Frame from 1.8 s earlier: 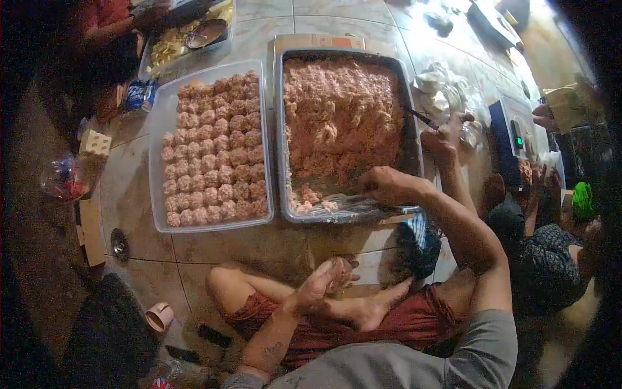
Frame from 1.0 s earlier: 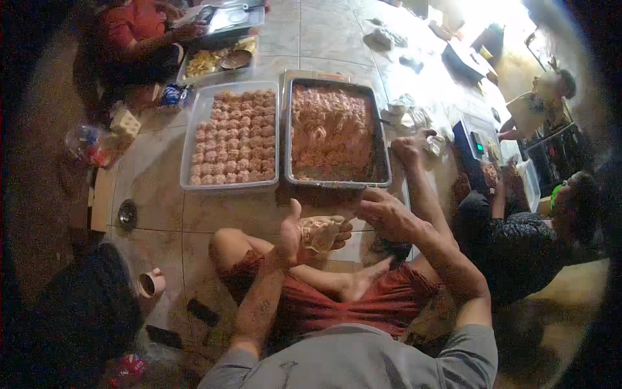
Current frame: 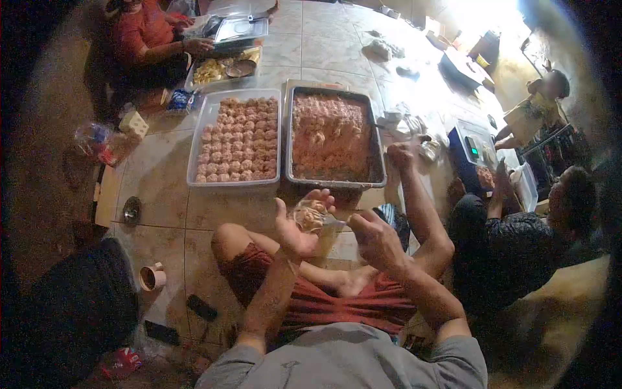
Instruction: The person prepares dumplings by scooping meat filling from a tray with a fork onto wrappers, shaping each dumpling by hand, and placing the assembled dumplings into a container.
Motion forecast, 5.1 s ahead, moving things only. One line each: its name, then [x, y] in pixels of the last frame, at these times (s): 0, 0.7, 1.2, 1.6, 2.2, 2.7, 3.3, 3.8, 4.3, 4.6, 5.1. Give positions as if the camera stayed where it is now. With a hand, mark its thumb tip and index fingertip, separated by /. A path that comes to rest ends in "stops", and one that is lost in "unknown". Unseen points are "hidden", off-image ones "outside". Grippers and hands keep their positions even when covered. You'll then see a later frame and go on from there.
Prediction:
metal fork: [340, 221] [346, 208] [359, 222] [346, 209] [333, 229] [328, 205] [333, 249] [338, 243] [343, 241] stops
meat dumpling in round wrapper: [310, 216] [306, 217] [296, 228] [337, 234] [311, 226] [321, 244] [309, 217] [303, 213] [296, 211] [305, 217] [318, 220]
left hand: [276, 197]/[317, 190] [280, 198]/[307, 199] [264, 213]/[291, 208] [286, 206]/[318, 210] [278, 206]/[310, 187] [320, 231]/[332, 234] [327, 231]/[321, 217] [306, 204]/[313, 199] [295, 210]/[307, 204] [324, 223]/[316, 214] [333, 223]/[323, 214]
right hand: [358, 232]/[355, 224] [364, 217]/[363, 211] [368, 231]/[364, 219] [340, 227]/[333, 228] [338, 226]/[328, 232] [330, 226]/[331, 230] [333, 253]/[325, 250] [339, 256]/[330, 252] [342, 254]/[335, 247] [338, 248]/[332, 240] [341, 252]/[335, 240]

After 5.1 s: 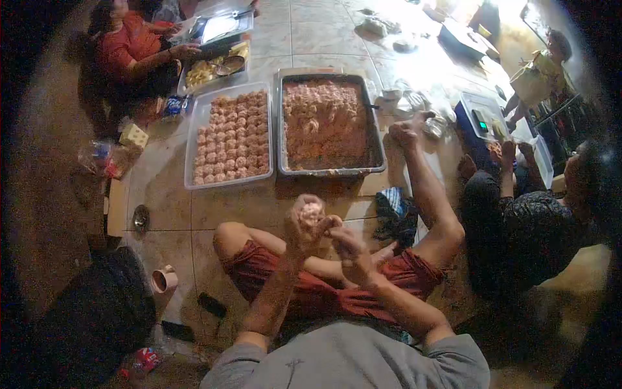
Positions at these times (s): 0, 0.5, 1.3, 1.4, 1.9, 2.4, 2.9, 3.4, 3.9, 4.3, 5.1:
metal fork: [336, 231] [334, 235] [341, 216] [337, 211] [328, 206] [349, 208] [363, 205] [369, 180] [320, 151] [319, 166] [317, 173]
meat dumpling in round wrapper: [310, 213] [304, 211] [310, 210] [311, 199] [302, 192] [199, 117] [202, 130] [203, 126] stops
left hand: [324, 216]/[315, 207] [329, 216]/[312, 207] [326, 215]/[317, 203] [329, 213]/[320, 199] [320, 204]/[305, 182] [206, 122]/[201, 114] [206, 120]/[205, 117] [208, 103]/[207, 104] [312, 219]/[315, 206] [308, 225]/[307, 225] [306, 208]/[310, 198]
right hand: [336, 245]/[328, 233] [342, 242]/[337, 236] [355, 221]/[356, 216] [355, 219]/[356, 212] [343, 215]/[342, 211] [361, 214]/[362, 213] [373, 211]/[373, 207] [378, 187]/[377, 183] [328, 150]/[328, 147] [328, 164]/[326, 164] [332, 169]/[326, 165]

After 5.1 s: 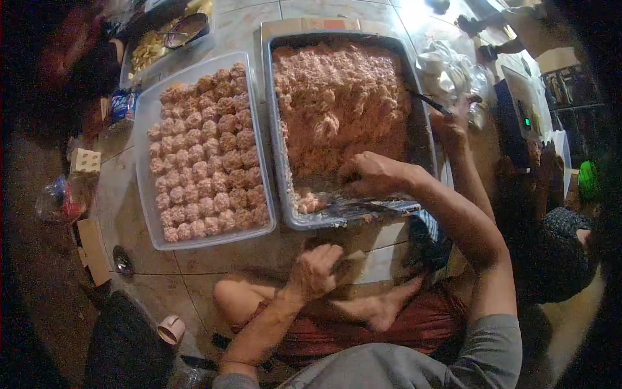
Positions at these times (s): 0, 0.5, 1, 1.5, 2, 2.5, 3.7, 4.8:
metal fork: [335, 194] [328, 193] [334, 187] [337, 207] [375, 263] [405, 292] [340, 192] [380, 317]
meat dumpling in round wrapper: [350, 265] [344, 268] [349, 274] [354, 282] [350, 276] [320, 294] [349, 280] [342, 304]
left hand: [329, 262]/[335, 250] [349, 274]/[343, 254] [360, 278]/[354, 266] [360, 277]/[360, 262] [258, 272]/[347, 248] [260, 298]/[324, 256] [336, 263]/[363, 263] [276, 289]/[341, 280]
right hand: [358, 188]/[348, 180] [342, 190]/[337, 186] [345, 188]/[347, 182] [354, 207]/[347, 196] [393, 276]/[388, 269] [417, 306]/[415, 299] [353, 190]/[347, 183] [403, 321]/[387, 317]

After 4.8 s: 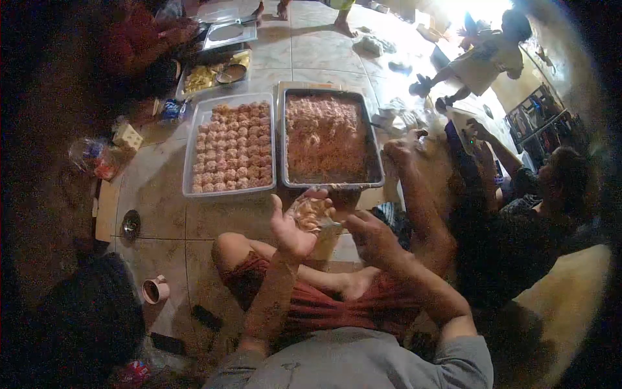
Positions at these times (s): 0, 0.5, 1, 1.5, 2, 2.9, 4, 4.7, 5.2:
metal fork: [339, 224] [356, 202] [357, 199] [340, 221] [342, 202] hidden [352, 232] [360, 194] [351, 224]
meat dumpling in round wrapper: [313, 214] [306, 223] [311, 217] [308, 214] [299, 217] [297, 220] [328, 229] [320, 226] [318, 212]
left hand: [273, 196]/[312, 191] [282, 204]/[310, 204] [286, 200]/[313, 203] [276, 199]/[311, 199] [268, 202]/[302, 199] [279, 213]/[302, 211] [301, 206]/[333, 210] [324, 227]/[340, 209] [335, 214]/[332, 194]
right hand: [358, 232]/[344, 221] [372, 210]/[368, 202] [364, 212]/[361, 203] [354, 234]/[348, 222] [357, 214]/[355, 200] [312, 155]/[308, 150] [366, 238]/[365, 232] [361, 209]/[357, 202] [355, 234]/[349, 230]

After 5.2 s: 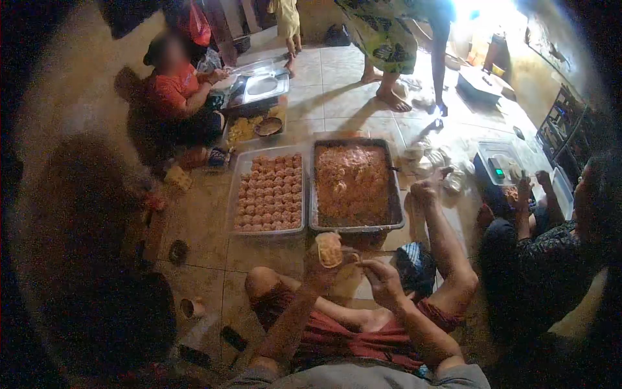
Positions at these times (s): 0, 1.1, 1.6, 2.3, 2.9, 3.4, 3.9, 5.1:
metal fork: [361, 262] [356, 274] [354, 277] [351, 282] [363, 255] [360, 265] [345, 256] [352, 235]
meat dumpling in round wrapper: [329, 250] [333, 259] [309, 252] [317, 260] [334, 260] [327, 255] [328, 253] [327, 244]
left hand: [343, 252]/[343, 235] [352, 261]/[346, 255] [334, 265]/[322, 239] [337, 261]/[328, 244] [351, 273]/[345, 254] [343, 261]/[336, 252] [341, 248]/[333, 251] [340, 252]/[332, 242]
right hand: [364, 271]/[360, 267] [352, 277]/[346, 271] [356, 288]/[348, 286] [352, 291]/[344, 285] [378, 263]/[371, 257] [377, 269]/[376, 265] [358, 257]/[357, 252] [372, 245]/[367, 237]

